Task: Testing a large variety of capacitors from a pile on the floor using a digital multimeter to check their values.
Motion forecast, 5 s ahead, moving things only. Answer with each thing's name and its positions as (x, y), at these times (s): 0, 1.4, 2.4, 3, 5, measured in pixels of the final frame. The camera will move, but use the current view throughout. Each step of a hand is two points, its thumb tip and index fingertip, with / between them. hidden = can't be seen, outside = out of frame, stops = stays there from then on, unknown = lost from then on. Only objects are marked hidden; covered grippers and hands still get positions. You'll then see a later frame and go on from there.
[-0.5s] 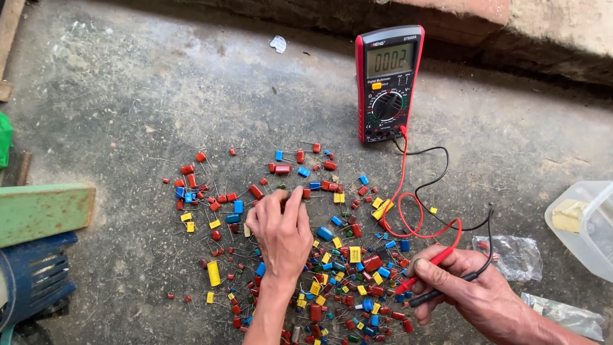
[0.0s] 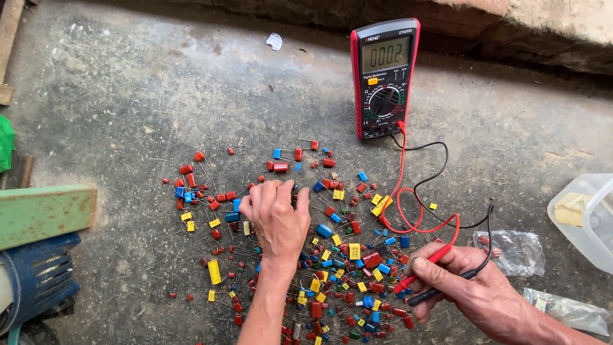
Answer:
red and black multimeter test probes: (426, 279) (393, 319) (396, 317) (395, 311) (386, 301)
small dark capacitor: (294, 195) (358, 305) (363, 307) (359, 316) hidden
left hand: (308, 191)/(292, 184) (363, 313)/(346, 294) (367, 315)/(362, 300) (365, 318)/(361, 301) unknown
right hand: (416, 266)/(412, 277) (366, 323)/(365, 331) (367, 323)/(367, 326) (373, 322)/(368, 322) (378, 286)/(369, 296)

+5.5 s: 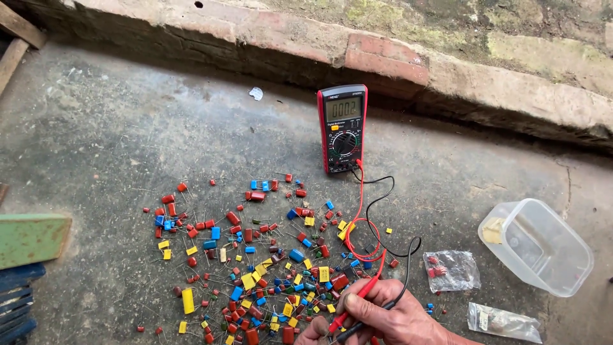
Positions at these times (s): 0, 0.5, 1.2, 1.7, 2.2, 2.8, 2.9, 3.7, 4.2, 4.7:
red and black multimeter test probes: (354, 310) (355, 305) (362, 309) (353, 320) (355, 330) (359, 329) (363, 314) (396, 295) (404, 306) (412, 322)
small dark capacitor: hidden (332, 335) (318, 307) (325, 315) hidden hidden hidden hidden hidden hidden
pile of colorful capacitors: (278, 278) (278, 278) (278, 278) (278, 278) (278, 278) (278, 278) (278, 278) (298, 260) (298, 251) (286, 253)
right hand: (347, 299)/(339, 312) (348, 293)/(341, 306) (338, 313)/(328, 307) (330, 320)/(323, 313) (333, 330)/(327, 322) (336, 334)/(330, 326) (341, 318)/(338, 314) (377, 303)/(375, 303) (387, 314)/(385, 309) (397, 329)/(426, 343)

